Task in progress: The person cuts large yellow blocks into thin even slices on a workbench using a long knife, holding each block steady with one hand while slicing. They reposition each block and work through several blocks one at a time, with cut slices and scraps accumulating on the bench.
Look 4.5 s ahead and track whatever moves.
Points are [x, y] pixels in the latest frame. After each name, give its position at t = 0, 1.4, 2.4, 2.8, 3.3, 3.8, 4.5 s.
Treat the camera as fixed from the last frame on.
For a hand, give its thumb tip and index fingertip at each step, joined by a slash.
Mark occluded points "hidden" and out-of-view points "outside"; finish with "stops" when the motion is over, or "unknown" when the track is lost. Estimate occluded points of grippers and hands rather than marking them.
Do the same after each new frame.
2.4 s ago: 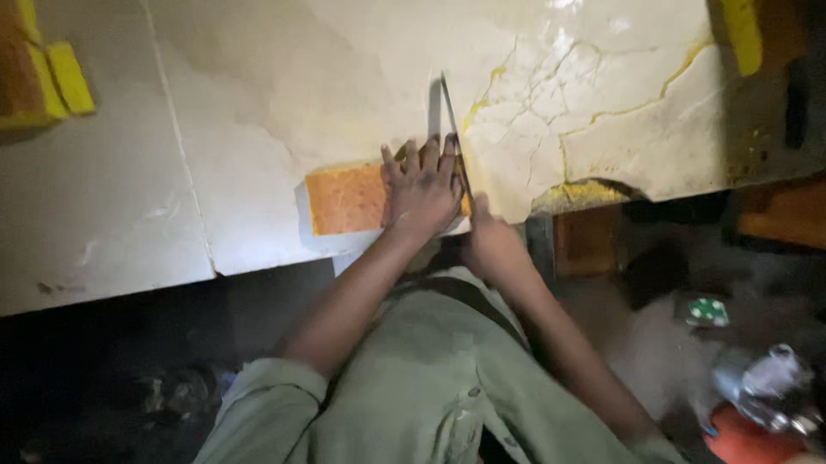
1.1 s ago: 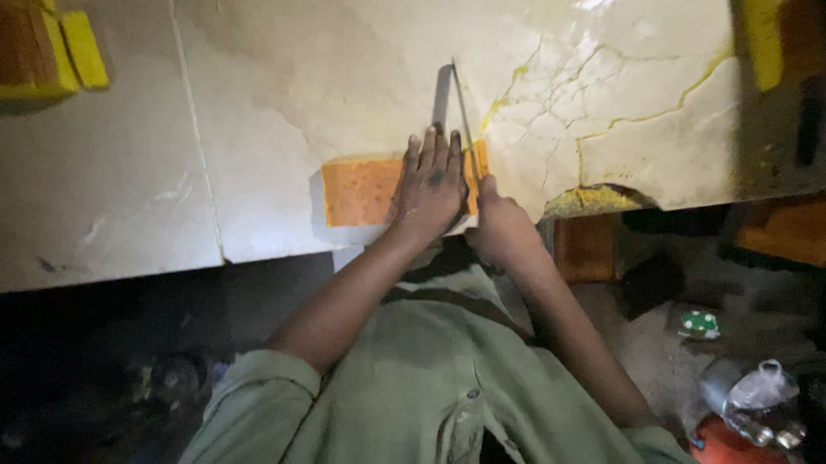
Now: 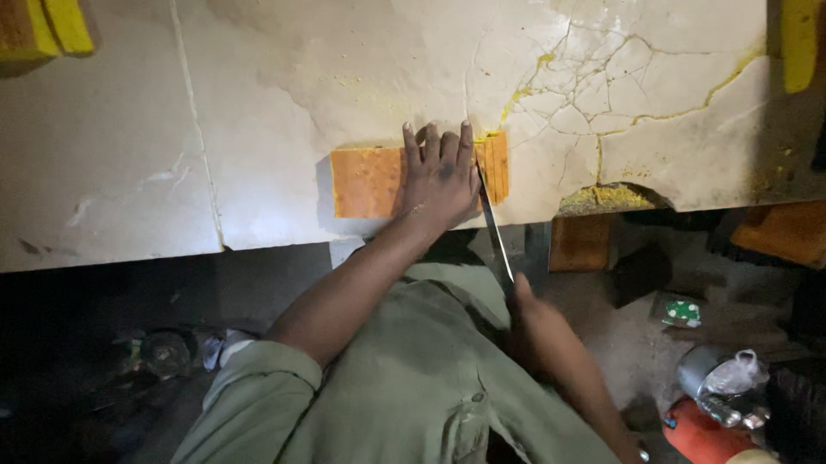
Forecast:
long knife: [494, 228] [483, 226] [455, 126] [479, 226] [445, 146] [447, 131] [439, 126]
left hand: [473, 173]/[462, 125] [460, 175]/[450, 125] [450, 165]/[437, 116] [449, 175]/[436, 124] [440, 169]/[430, 121] [436, 166]/[422, 119] [431, 166]/[416, 120]
right hand: [501, 318]/[512, 273] [492, 319]/[501, 274] [468, 230]/[479, 195] [486, 327]/[503, 280] [452, 244]/[467, 216] [457, 241]/[475, 186] [449, 236]/[464, 198]

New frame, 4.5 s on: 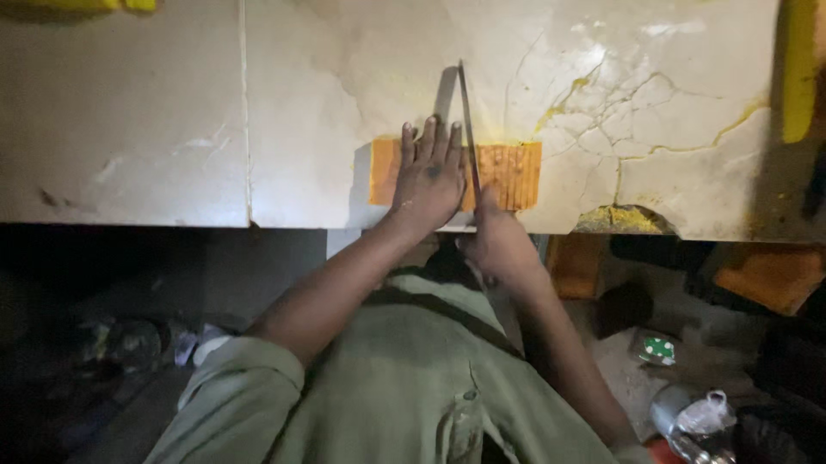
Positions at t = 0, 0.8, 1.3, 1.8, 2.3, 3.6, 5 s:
long knife: [470, 134] [459, 115] [458, 164] [470, 227] [448, 147] [440, 126] [433, 130]
left hand: [464, 169]/[456, 123] [454, 171]/[447, 124] [455, 172]/[444, 123] [450, 173]/[440, 127] [443, 173]/[435, 127] [433, 166]/[424, 119] [422, 165]/[414, 117]
right hand: [467, 240]/[485, 206] [463, 229]/[476, 194] [457, 256]/[472, 238] [474, 309]/[478, 280] [438, 257]/[461, 205] [442, 234]/[456, 206] [429, 234]/[448, 195]

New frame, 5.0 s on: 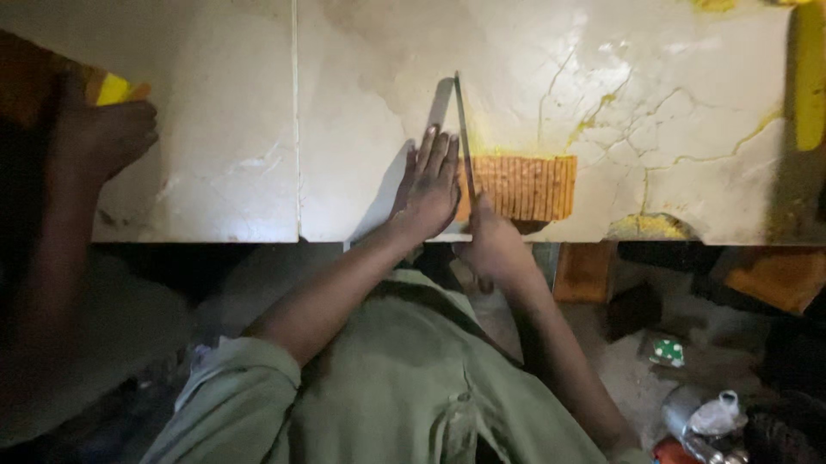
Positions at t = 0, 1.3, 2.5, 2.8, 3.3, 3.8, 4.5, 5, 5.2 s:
long knife: [466, 144] [454, 170] [465, 242] [447, 146] [453, 227] [433, 142] [428, 170] [539, 177] [600, 166]
yellow cake loaf with brown crust: [497, 187] [502, 189] [503, 190] [501, 187] [505, 190] [500, 186] [499, 188] [485, 182] [480, 184]
left hand: [458, 178]/[453, 133] [454, 179]/[442, 133] [440, 184]/[435, 138] [433, 179]/[436, 134] [434, 183]/[431, 137] [421, 179]/[412, 137] [420, 180]/[411, 139] [411, 175]/[399, 162] [398, 180]/[378, 178]
right hand: [463, 244]/[481, 206] [458, 266]/[476, 221] [474, 299]/[466, 301] [447, 245]/[461, 210] [452, 316]/[467, 284] [426, 248]/[453, 202] [419, 260]/[431, 239] [501, 264]/[518, 248] [547, 249]/[569, 238]

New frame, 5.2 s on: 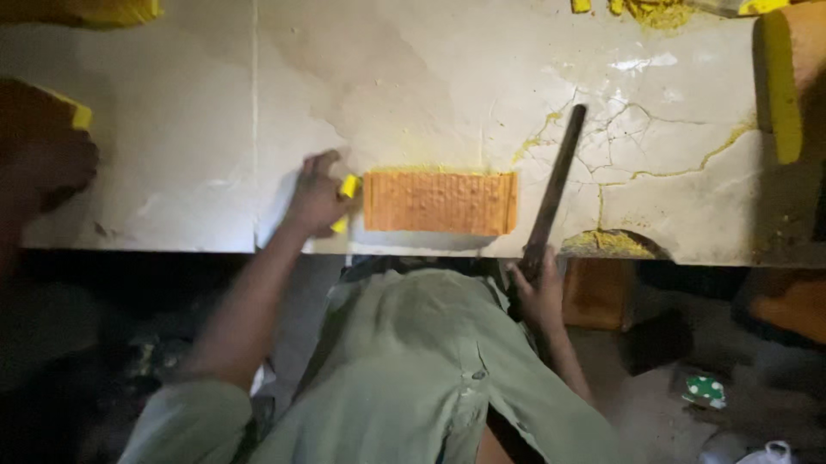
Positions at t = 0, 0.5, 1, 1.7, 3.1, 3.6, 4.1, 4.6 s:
long knife: [558, 183] [512, 127] [363, 70] [281, 50] [708, 295] [726, 290] [689, 240] [643, 256]
yellow cake loaf with brown crust: [439, 202] [436, 206] [283, 124] [155, 55] stops
yellow cake loaf with orange crust: [790, 84] hidden hidden hidden outside [747, 107] [546, 157] [460, 166]
left hand: [358, 199]/[342, 197] [388, 241]/[359, 181] [249, 154]/[190, 118] [237, 150]/[205, 124] outside [752, 144]/[794, 71] [546, 193]/[535, 127] [566, 276]/[594, 239]
right hand: [509, 266]/[530, 255] [508, 219]/[519, 206] [371, 160]/[371, 146] [297, 140]/[295, 128] [671, 350]/[681, 351] [696, 346]/[706, 342] [677, 313]/[685, 294] [631, 327]/[640, 310]

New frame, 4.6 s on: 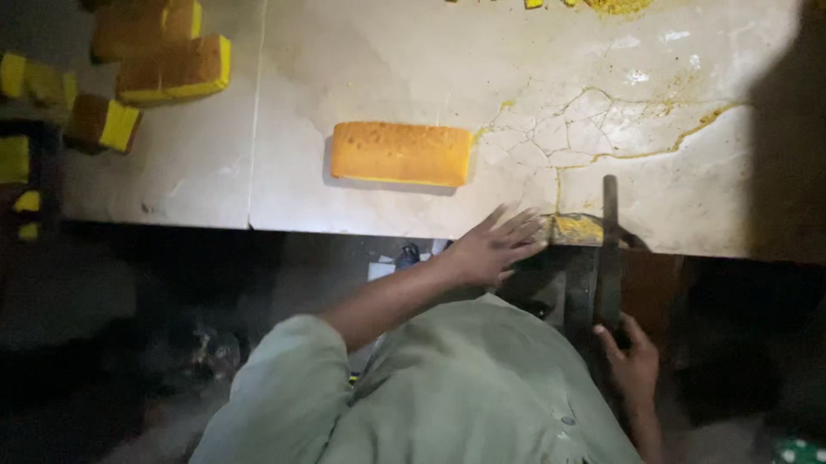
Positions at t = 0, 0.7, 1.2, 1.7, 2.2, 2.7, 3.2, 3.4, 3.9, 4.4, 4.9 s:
long knife: [610, 251] [484, 218] [473, 222] [484, 199] [546, 198] [463, 139] outside outside [477, 159] [441, 78] [466, 222]
yellow cake loaf with orange crust: [400, 153] [399, 195] [393, 202] [391, 197] [392, 195] [364, 129] [347, 108] [373, 117] [413, 134] stops
left hand: [511, 264]/[536, 224] [462, 222]/[465, 169] [468, 210]/[467, 167] [461, 218]/[467, 184] [463, 167]/[471, 128] [379, 99]/[361, 65] [356, 119]/[336, 83] [402, 121]/[381, 77] [424, 200]/[392, 148] [435, 212]/[412, 159] [434, 223]/[415, 170]
right hand: [595, 328]/[610, 311] [484, 295]/[492, 267] [471, 289]/[482, 271] [471, 282]/[491, 257] [538, 276]/[553, 263] [516, 181]/[517, 167] outside [531, 45]/[540, 24] [486, 233]/[490, 217] [442, 151]/[452, 130] [472, 301]/[489, 276]

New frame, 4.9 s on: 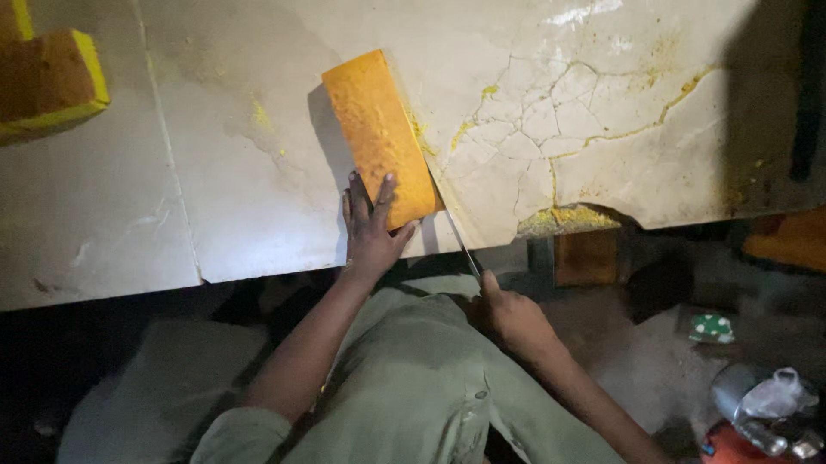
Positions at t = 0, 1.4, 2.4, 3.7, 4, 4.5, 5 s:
long knife: [449, 217] [600, 74] [457, 142] [455, 159] [463, 227] [441, 144] [448, 196]
yellow cake loaf with orange crust: [381, 139] [355, 136] [382, 218] stops
left hand: [417, 226]/[388, 174] [427, 149]/[410, 69] [454, 202]/[448, 165] [450, 200]/[438, 157] [447, 204]/[436, 163] [439, 196]/[429, 154] [440, 205]/[429, 165]
right hand: [473, 302]/[484, 271] [580, 162]/[594, 151] [473, 239]/[482, 213] [464, 262]/[479, 222] [471, 310]/[484, 282] [451, 252]/[466, 219] [457, 293]/[473, 251]

